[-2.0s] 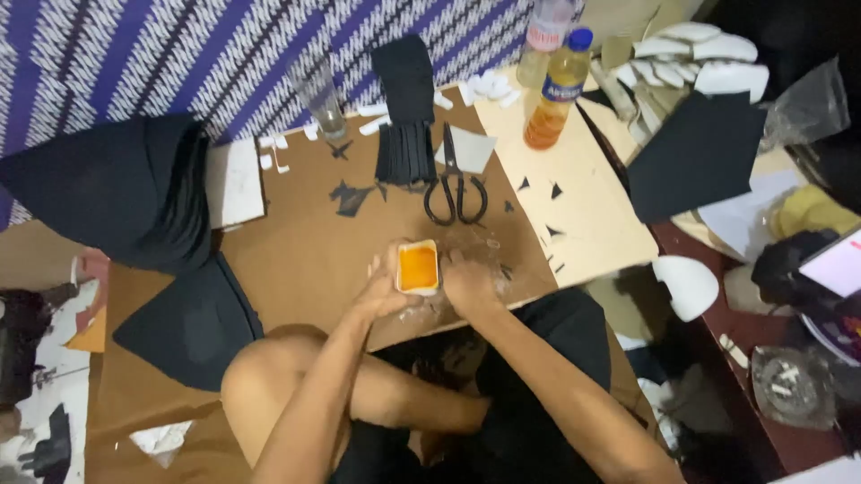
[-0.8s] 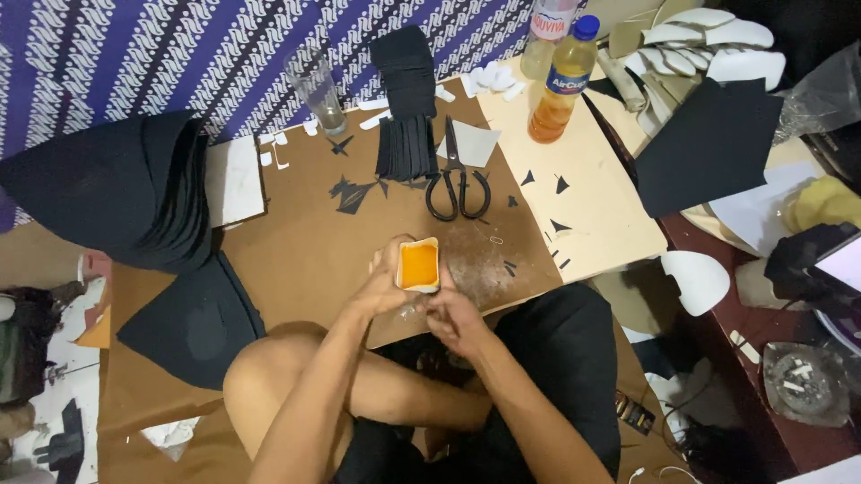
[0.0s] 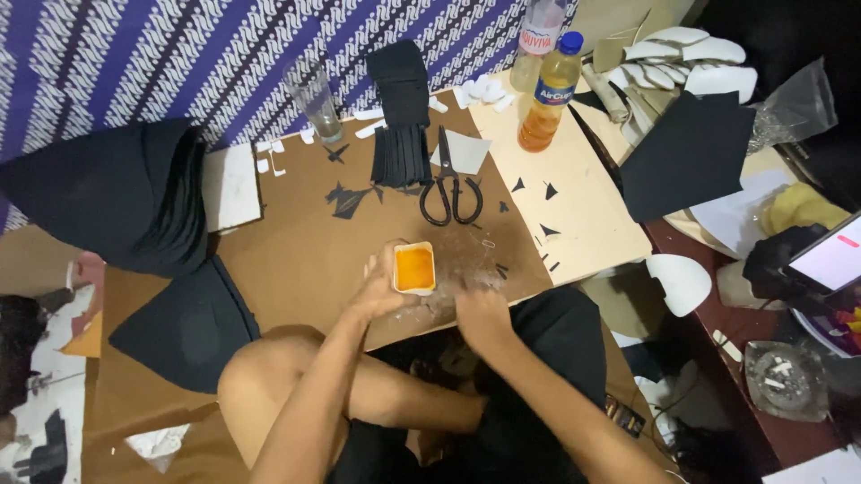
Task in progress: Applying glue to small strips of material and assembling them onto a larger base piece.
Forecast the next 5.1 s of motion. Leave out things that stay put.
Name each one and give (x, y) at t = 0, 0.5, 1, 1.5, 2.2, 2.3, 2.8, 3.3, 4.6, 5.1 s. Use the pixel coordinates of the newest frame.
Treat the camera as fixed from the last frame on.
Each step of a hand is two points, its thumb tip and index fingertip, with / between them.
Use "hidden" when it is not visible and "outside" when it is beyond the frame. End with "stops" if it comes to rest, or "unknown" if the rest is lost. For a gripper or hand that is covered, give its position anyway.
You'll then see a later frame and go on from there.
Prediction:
pale strip of dried glue: hidden hidden hidden hidden (424, 266) (424, 266) (425, 270) (432, 277) (441, 274) (444, 270)
right hand: (464, 297)/(452, 277) (448, 287)/(446, 289) (437, 257)/(437, 255) (441, 277)/(446, 250) (409, 302)/(434, 238) (406, 304)/(429, 242) (428, 262)/(436, 256) (438, 265)/(442, 267) (454, 259)/(457, 274) (458, 259)/(456, 272)

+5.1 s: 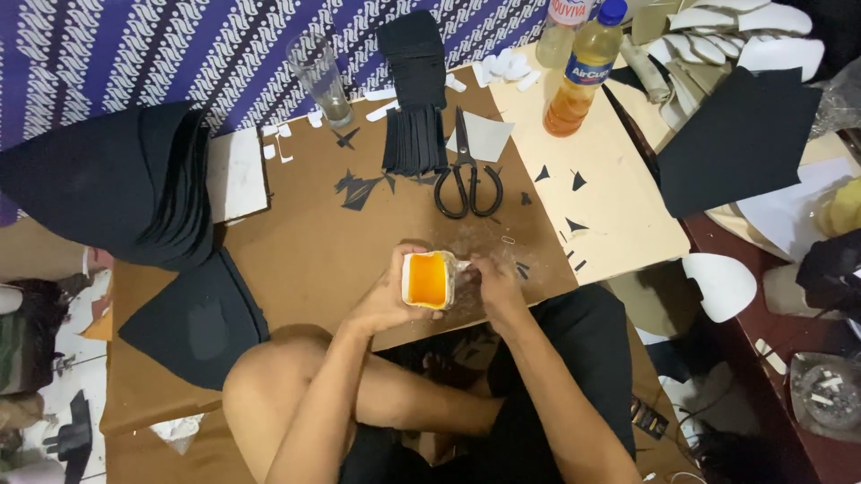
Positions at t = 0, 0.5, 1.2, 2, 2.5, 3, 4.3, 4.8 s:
small white tub of orange glue: (429, 280) (427, 276) (421, 271) (428, 275) (428, 272) (426, 264) (422, 265) (416, 264)
pale strip of dried glue: (459, 268) (464, 262) (436, 270) (458, 291) (490, 311) (616, 322) hidden hidden
left hand: (439, 319)/(423, 255) (438, 311)/(421, 252) (442, 318)/(430, 238) (438, 311)/(442, 254) (447, 304)/(436, 250) (453, 306)/(427, 236) (444, 307)/(424, 234) (441, 308)/(416, 235)
right hand: (474, 256)/(471, 269) (479, 255)/(483, 268) (435, 260)/(438, 263) (466, 306)/(473, 324) (528, 342)/(523, 349) (662, 331)/(659, 339) (503, 342)/(502, 336) (431, 261)/(450, 265)

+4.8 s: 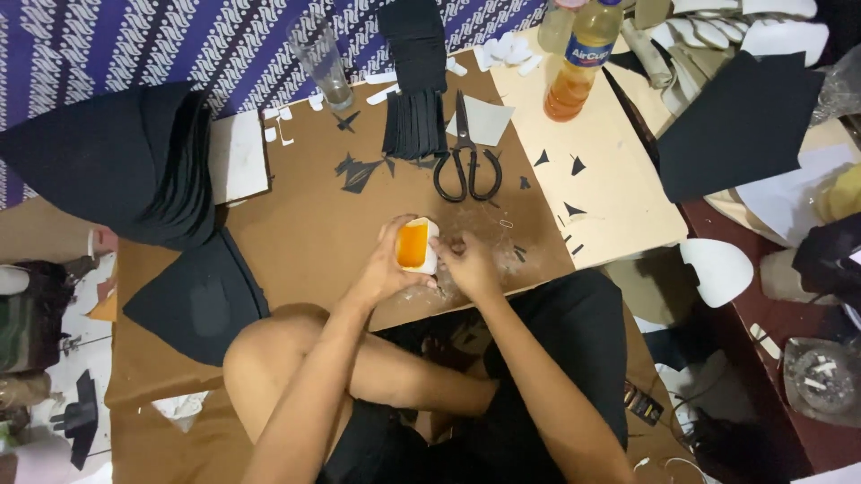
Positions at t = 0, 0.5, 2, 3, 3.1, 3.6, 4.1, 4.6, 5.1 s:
small white tub of orange glue: (416, 246) (409, 242) (409, 249) (409, 245) (406, 245) (413, 246) (408, 242) (414, 255) (397, 256)
left hand: (439, 289)/(416, 217) (438, 279)/(406, 217) (521, 339)/(536, 338) (438, 258)/(394, 243) (432, 259)/(392, 246) (435, 264)/(402, 252) (431, 264)/(397, 247) (436, 275)/(402, 250) (442, 263)/(375, 232)
right hand: (430, 243)/(449, 248) (460, 249)/(465, 243) (525, 355)/(520, 322) (666, 326)/(701, 296) (658, 316)/(669, 304) (443, 249)/(457, 237) (443, 232)/(440, 238) (455, 243)/(446, 251) (455, 249)/(442, 249)

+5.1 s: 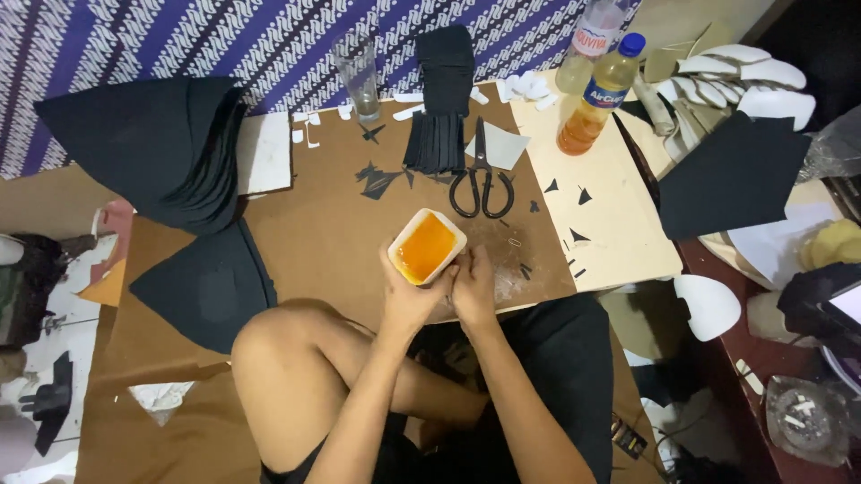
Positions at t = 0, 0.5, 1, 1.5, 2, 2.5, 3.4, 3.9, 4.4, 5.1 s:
small white tub of orange glue: (426, 247) (419, 276) (319, 265) (445, 255) (490, 247) (493, 255) (487, 280) (488, 276) (496, 286) (493, 324)
left hand: (461, 264)/(397, 230) (446, 317)/(413, 262) (351, 310)/(320, 240) (473, 273)/(427, 256) (512, 262)/(460, 233) (494, 278)/(478, 243) (469, 298)/(457, 254) (462, 273)/(462, 250) (459, 276)/(469, 269) (466, 310)/(468, 312)
right hand: (468, 256)/(455, 255) (462, 311)/(449, 290) (573, 275)/(568, 277) (688, 341)/(691, 351) (679, 411)/(669, 381) (606, 314)/(614, 305) (501, 307)/(506, 258) (497, 309)/(506, 251) (504, 321)/(511, 254) (504, 356)/(496, 290)

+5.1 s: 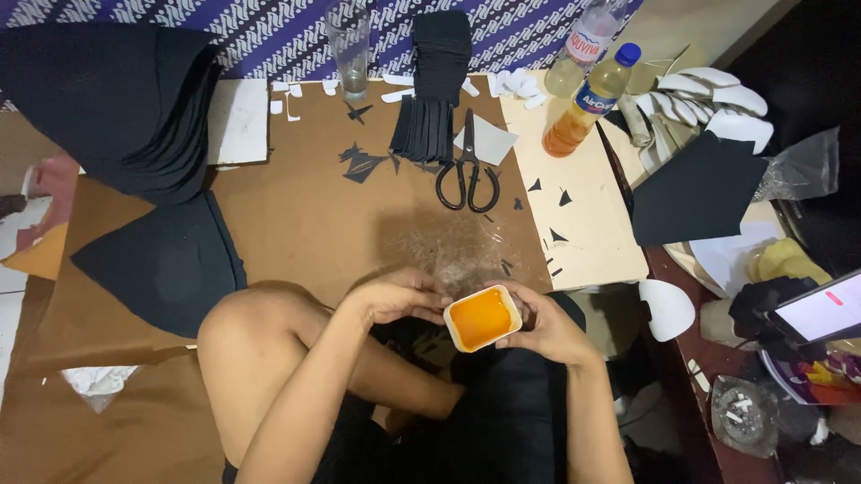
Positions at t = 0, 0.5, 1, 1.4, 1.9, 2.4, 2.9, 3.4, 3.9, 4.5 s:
small white tub of orange glue: (483, 317) (461, 325) (496, 295) (541, 228) (528, 221) stops
left hand: (453, 303)/(453, 304) (440, 311)/(434, 309) (437, 259)/(441, 265) (458, 341)/(460, 326) (442, 349)/(430, 350) (441, 358)/(432, 349) (446, 302)/(432, 317) (376, 253)/(368, 263) (386, 238)/(393, 230) (404, 133)/(393, 136)
right hand: (491, 350)/(485, 284) (469, 352)/(463, 291) (501, 326)/(512, 265) (522, 252)/(574, 234) (504, 247)/(581, 228) (587, 332)/(585, 350) (499, 296)/(493, 280) (493, 324)/(487, 293) (523, 326)/(522, 307) (517, 336)/(513, 317)

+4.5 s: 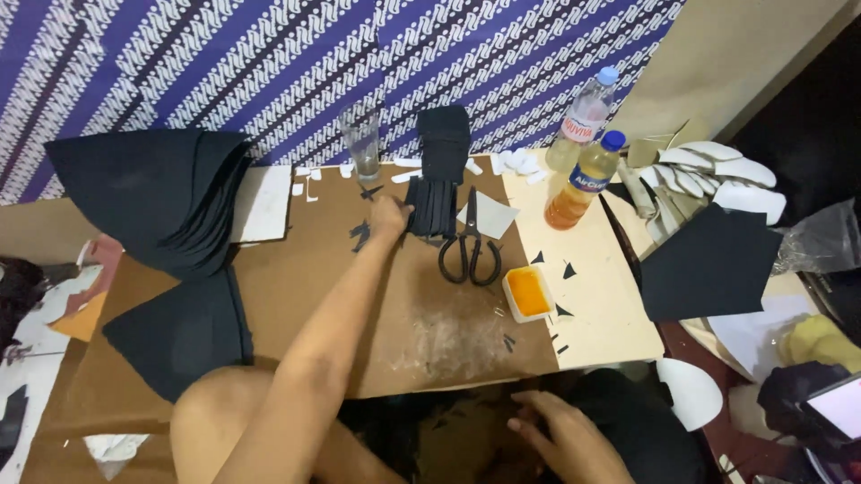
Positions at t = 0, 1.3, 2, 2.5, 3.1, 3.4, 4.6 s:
small black material strip: hidden (421, 351) (435, 321) (450, 300) (434, 312) stops
left hand: (411, 208)/(402, 211) (417, 344)/(423, 338) (444, 355)/(462, 330) (453, 326)/(467, 313) (458, 325)/(471, 304) (457, 322)/(468, 308) (402, 298)/(399, 297)
right hand: (512, 422)/(510, 400) (444, 324)/(459, 315) (467, 306)/(479, 285) (519, 314)/(533, 297) (547, 307)/(550, 309) (542, 326)/(545, 323) (471, 333)/(470, 313)

